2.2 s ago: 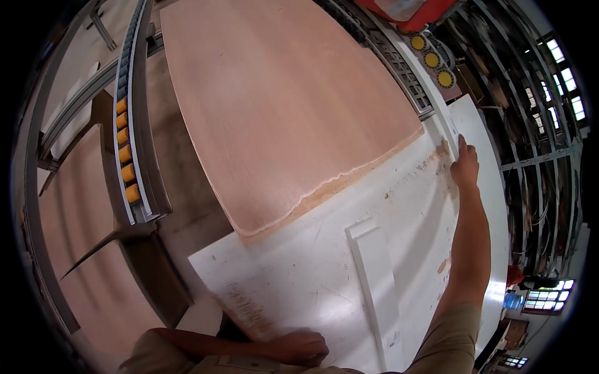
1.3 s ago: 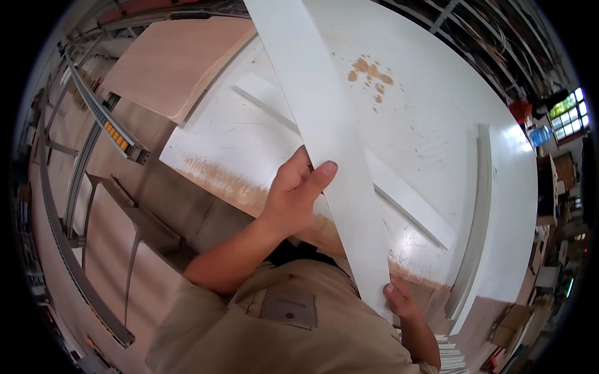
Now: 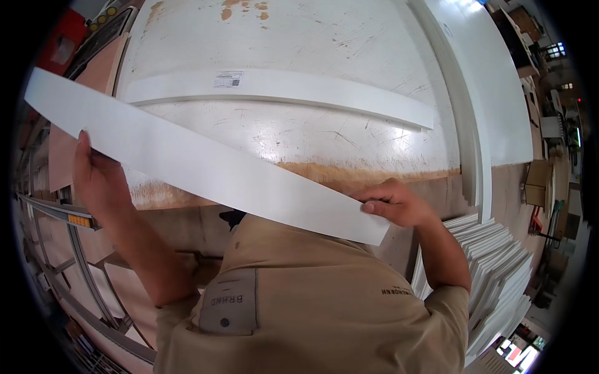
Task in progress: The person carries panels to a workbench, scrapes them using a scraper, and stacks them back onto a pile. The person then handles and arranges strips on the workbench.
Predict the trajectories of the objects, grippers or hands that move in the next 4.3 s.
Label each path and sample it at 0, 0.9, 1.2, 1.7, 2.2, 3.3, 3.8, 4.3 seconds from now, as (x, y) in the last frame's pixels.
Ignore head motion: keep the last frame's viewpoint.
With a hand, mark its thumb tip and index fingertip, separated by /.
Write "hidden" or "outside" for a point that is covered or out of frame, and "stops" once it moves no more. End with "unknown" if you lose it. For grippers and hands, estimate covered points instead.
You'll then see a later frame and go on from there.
white strip: (201, 166) (231, 196) (235, 197) (228, 189) (190, 162) (203, 85) (278, 76) (278, 76)
white strip: hidden hidden hidden hidden hidden (87, 35) (87, 35) (98, 30)
left hand: (84, 136)/(94, 120) (74, 151)/(83, 135) (73, 151)/(83, 135) (71, 152)/(80, 138) (120, 131)/(132, 109) (191, 159)/(192, 153) (143, 157)/(140, 154) (139, 159)/(143, 160)
right hand: (364, 212)/(350, 203) (383, 228)/(369, 214) (386, 220)/(370, 211) (367, 249)/(361, 204) (356, 224)/(341, 215) (296, 101)/(272, 73) (207, 15)/(193, 3) outside

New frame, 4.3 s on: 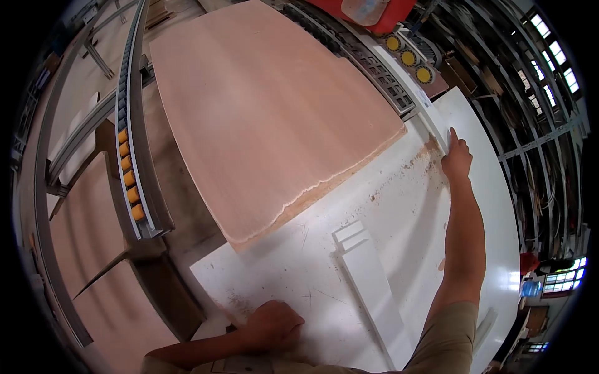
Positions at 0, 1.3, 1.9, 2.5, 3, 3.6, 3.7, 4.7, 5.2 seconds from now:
white strip: (423, 101) outside outside outside outside outside outside outside outside
left hand: (299, 329)/(298, 327) outside outside outside outside outside outside outside outside
right hand: (448, 158)/(451, 130) outside outside outside outside outside outside outside outside

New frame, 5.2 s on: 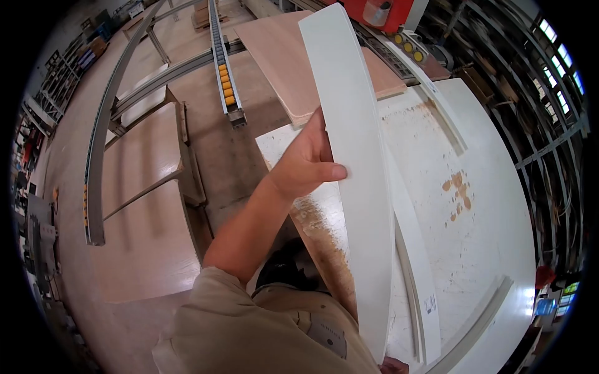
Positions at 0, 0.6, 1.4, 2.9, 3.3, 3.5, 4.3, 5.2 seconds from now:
white strip: (360, 173) (365, 188) (417, 218) (412, 250) stops
long white strip: (426, 84) (426, 84) (426, 84) (409, 97) (367, 119) (366, 123) (402, 178) outside
left hand: (345, 174)/(345, 100) (353, 206)/(357, 146) (331, 173)/(334, 170) (329, 154)/(333, 146) (364, 137)/(371, 140) (358, 145)/(369, 145) (379, 201)/(385, 199) outside
right hand: (381, 367)/(380, 362) (378, 369)/(379, 363) (421, 279)/(441, 253) (432, 241)/(433, 230) (358, 323)/(347, 318) (356, 328)/(344, 321) (383, 275)/(364, 288) (456, 367)/(470, 366)

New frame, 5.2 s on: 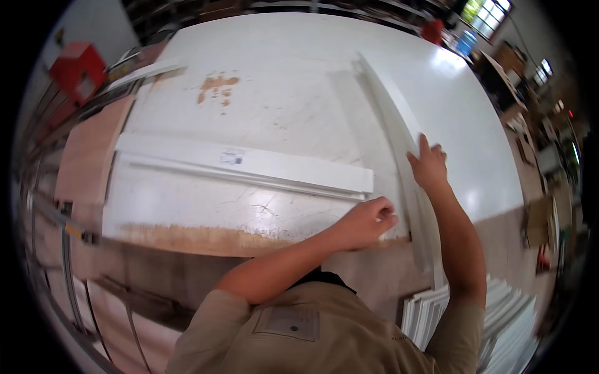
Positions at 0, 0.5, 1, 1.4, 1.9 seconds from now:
long white strip: (418, 150) (409, 141) (447, 193) (452, 309) outside
bundle of long white strips: (402, 154) (402, 149) (420, 201) (416, 298) (466, 350)
left hand: (394, 220)/(390, 213) (424, 164)/(396, 156) (434, 216)/(421, 198) (437, 268)/(435, 264) (491, 332)/(490, 325)
right hand: (409, 155)/(423, 136) (432, 183)/(422, 178) (445, 274)/(430, 251) (436, 351)/(444, 317) outside

